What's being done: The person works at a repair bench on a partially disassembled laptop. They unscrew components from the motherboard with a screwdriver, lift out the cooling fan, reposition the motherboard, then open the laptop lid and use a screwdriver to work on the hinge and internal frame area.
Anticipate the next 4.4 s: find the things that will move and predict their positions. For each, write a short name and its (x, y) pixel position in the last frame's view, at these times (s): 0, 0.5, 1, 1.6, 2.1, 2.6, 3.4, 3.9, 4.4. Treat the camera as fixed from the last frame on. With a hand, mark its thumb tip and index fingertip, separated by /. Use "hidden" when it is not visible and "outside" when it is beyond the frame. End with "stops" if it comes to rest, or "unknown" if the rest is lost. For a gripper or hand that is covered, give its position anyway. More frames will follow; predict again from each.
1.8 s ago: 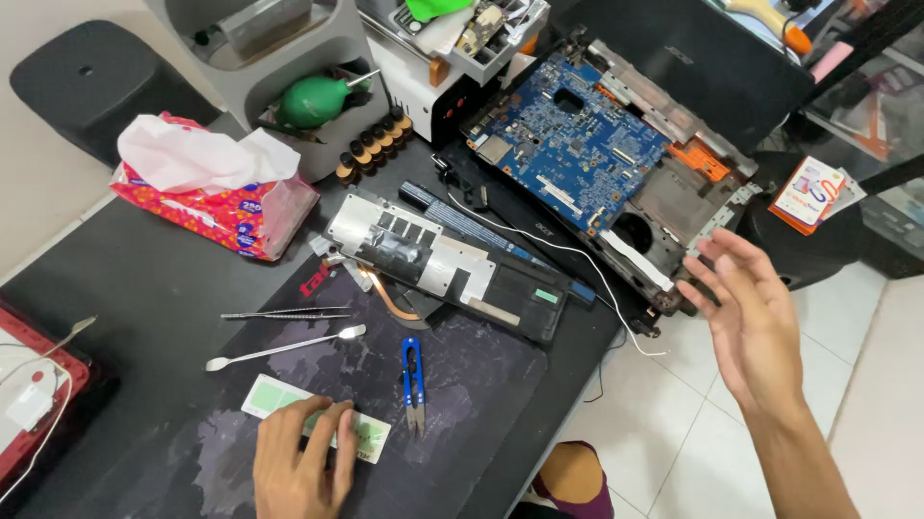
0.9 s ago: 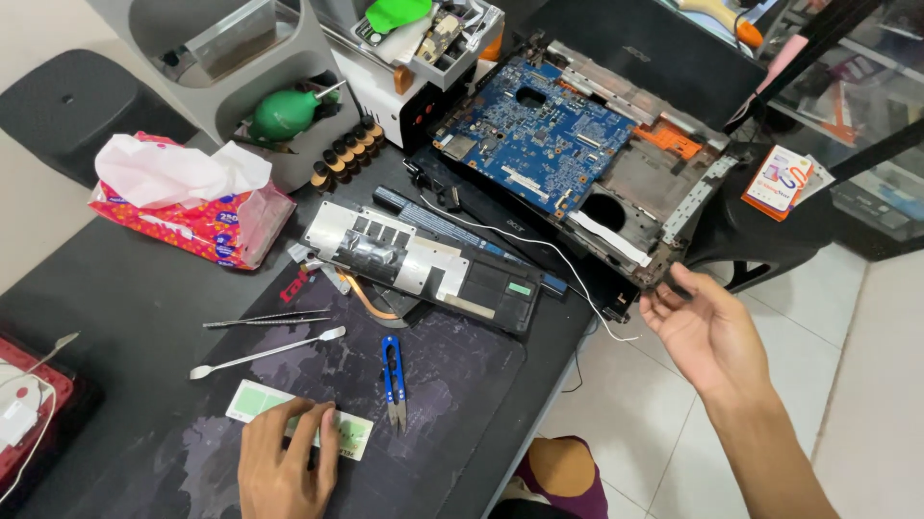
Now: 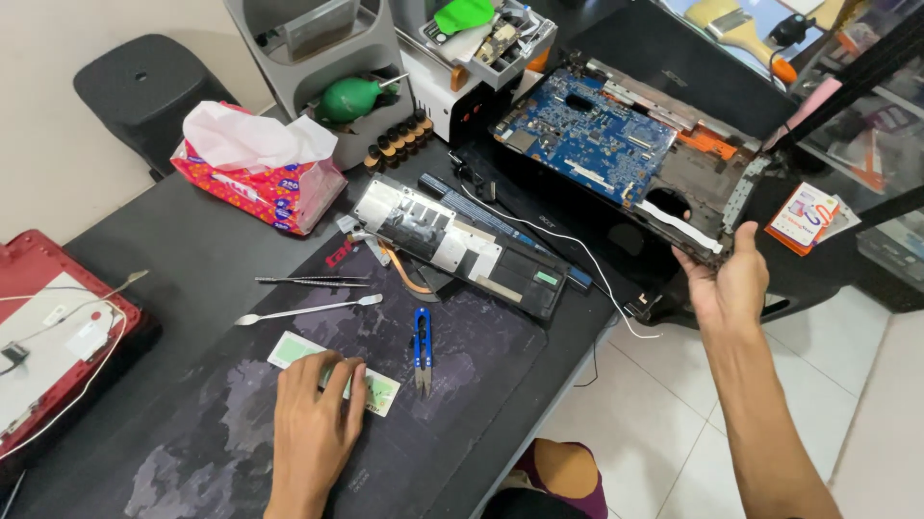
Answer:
laptop bottom chassis: (635, 156) (630, 182) (580, 229) (289, 483) outside outside outside outside outside
blue motherboard: (588, 136) (576, 166) (524, 242) outside outside outside outside outside outside
left hand: (362, 373)/(356, 363) (350, 377)/(343, 367) (335, 374)/(332, 365) outside outside outside outside outside outside
right hand: (755, 225)/(717, 210) (800, 244)/(763, 232) (749, 264)/(706, 266) (452, 353)/(423, 366) (331, 446)/(314, 420) (323, 407)/(312, 390) (286, 386)/(269, 379) (141, 291)/(122, 298) (121, 272)/(101, 288)

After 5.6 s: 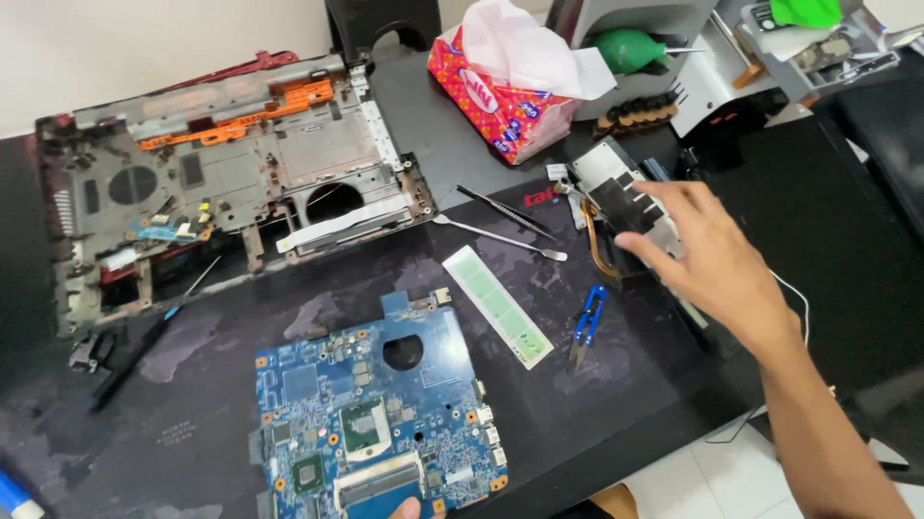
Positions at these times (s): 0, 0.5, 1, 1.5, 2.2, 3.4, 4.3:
blue motherboard: hidden (381, 391) (381, 391) (381, 391) (381, 391) (381, 391) (357, 410)
black and silver cover panel: (650, 231) (654, 225) (666, 217) (733, 211) (705, 215) stops
cooling fan with copper heat pipe: (602, 245) (602, 245) (602, 245) (602, 245) (611, 243) (642, 274) (425, 324)
thin wooden paintbrush: (566, 189) (566, 189) (566, 189) (566, 189) (612, 177) (568, 185) (508, 196)
right hand: (627, 242)/(641, 187) (648, 263)/(679, 201) (659, 258)/(694, 196) (713, 243)/(767, 198) (618, 275)/(666, 219) (670, 330)/(697, 239) (435, 363)/(376, 305)

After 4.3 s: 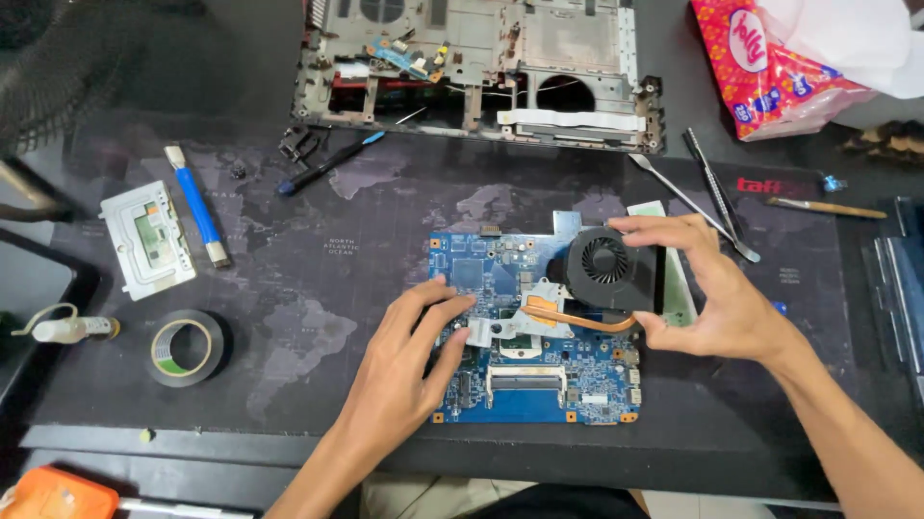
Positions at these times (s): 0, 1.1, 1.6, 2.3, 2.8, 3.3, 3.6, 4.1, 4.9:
blue motherboard: (531, 329) (538, 326) (457, 256) stops
cooling fan with copper heat pipe: (595, 284) (581, 291) (479, 217) stops
black and blue screwdriver: (344, 156) (344, 156) (344, 156) (344, 156) (373, 183) (514, 185) (529, 211) (526, 229) (524, 230)
left hand: (465, 341)/(466, 305) (490, 371)/(497, 339) (530, 435)/(516, 312) (497, 416)/(464, 304) (495, 419)/(456, 310) (456, 360)/(403, 260) (449, 353)/(398, 249) (451, 352)/(399, 258) (449, 353)/(414, 270)
right hand: (643, 330)/(630, 246) (625, 333)/(609, 262) (805, 183)/(808, 162) (397, 198)/(353, 168) (358, 213)/(326, 195) (444, 227)/(471, 157) (510, 236)/(541, 165) (521, 249)/(542, 189) (520, 247)/(541, 185)

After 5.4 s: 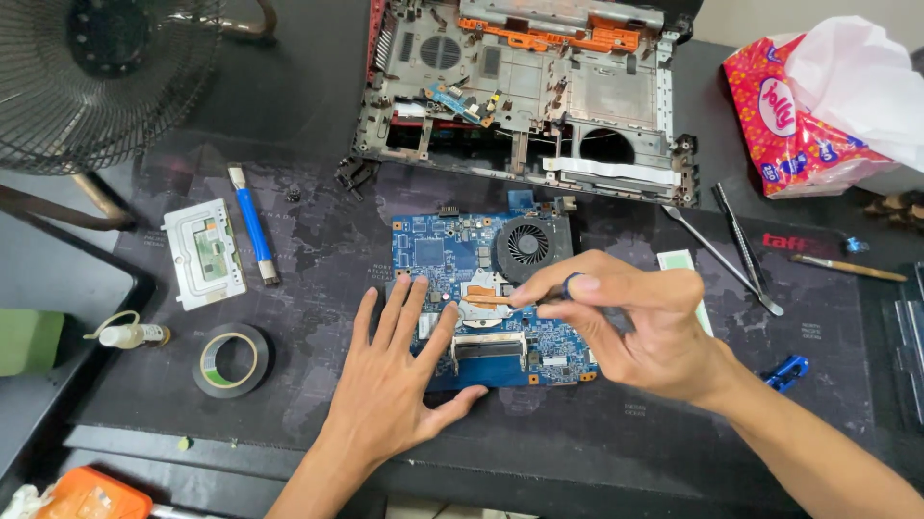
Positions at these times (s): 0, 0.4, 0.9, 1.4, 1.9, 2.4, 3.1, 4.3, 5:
black and blue screwdriver: (549, 293) (570, 301) (553, 293) (567, 287) (566, 282) (568, 293) (532, 295) (520, 291) (518, 278)
right hand: (552, 315)/(566, 270) (565, 321)/(595, 288) (583, 310)/(599, 272) (576, 304)/(627, 257) (583, 299)/(618, 257) (572, 313)/(624, 272) (560, 304)/(566, 269) (547, 302)/(546, 265) (539, 289)/(547, 249)

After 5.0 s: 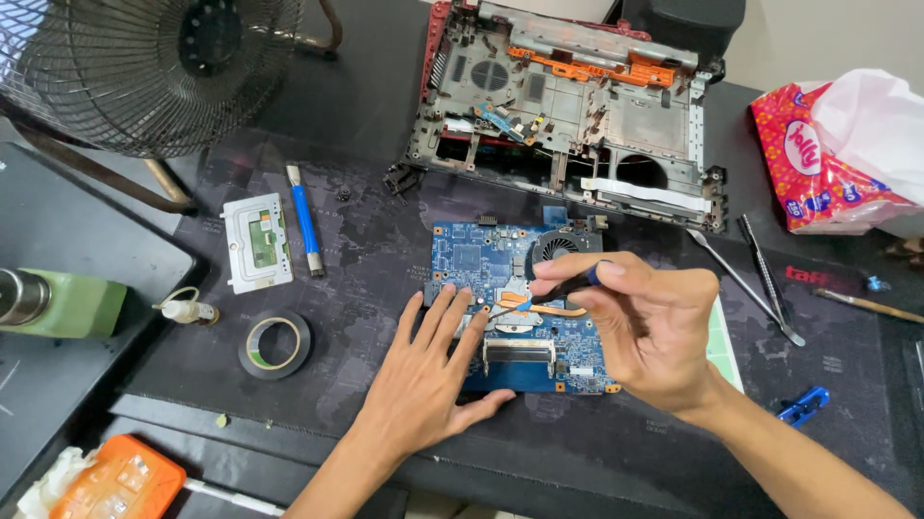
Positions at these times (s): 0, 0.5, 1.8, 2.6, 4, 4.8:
black and blue screwdriver: (563, 287) (534, 310) (525, 288) (522, 318) (526, 300) (518, 302)
left hand: (508, 397)/(479, 309) (506, 389)/(483, 313) (509, 314)/(510, 297) (515, 329)/(512, 307) (477, 337)/(487, 315) (479, 338)/(478, 306)
right hand: (585, 298)/(602, 259) (535, 333)/(552, 307) (526, 315)/(504, 276) (513, 344)/(528, 323) (545, 319)/(543, 293) (535, 323)/(531, 293)

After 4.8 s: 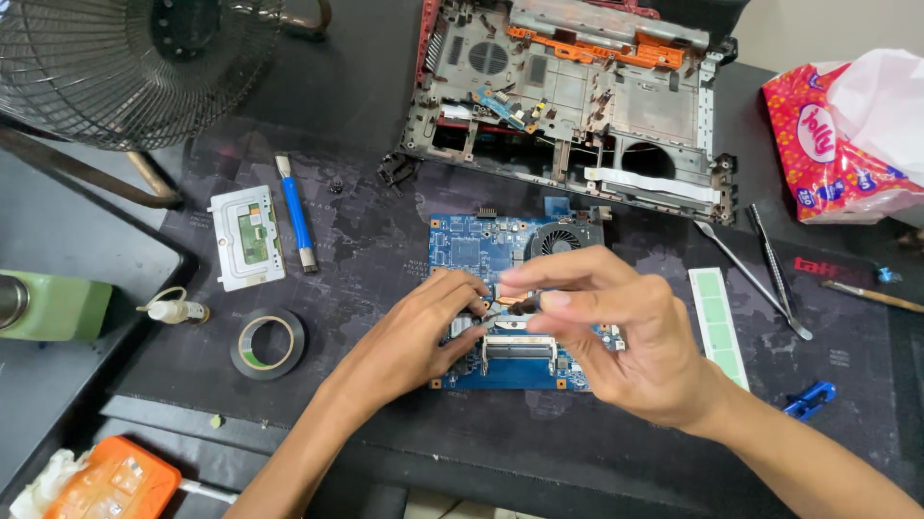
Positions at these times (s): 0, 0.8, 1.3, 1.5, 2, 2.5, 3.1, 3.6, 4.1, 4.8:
black and blue screwdriver: (523, 306) (542, 296) (542, 307) (527, 302) (530, 294) (533, 301) (531, 302) (579, 294) (634, 294) (610, 380)
left hand: (482, 337)/(481, 304) (481, 337)/(480, 306) (484, 336)/(482, 308) (485, 331)/(481, 304) (473, 327)/(475, 312) (465, 324)/(474, 313) (468, 326)/(475, 312) (470, 324)/(477, 311) (521, 371)/(537, 321) (522, 373)/(541, 318)
right hand: (541, 327)/(537, 298) (533, 318)/(568, 288) (537, 330)/(560, 302) (544, 322)/(551, 294) (538, 309)/(544, 283) (536, 318)/(559, 286) (527, 319)/(540, 290) (589, 310)/(616, 274) (646, 308)/(698, 271) (620, 388)/(627, 402)

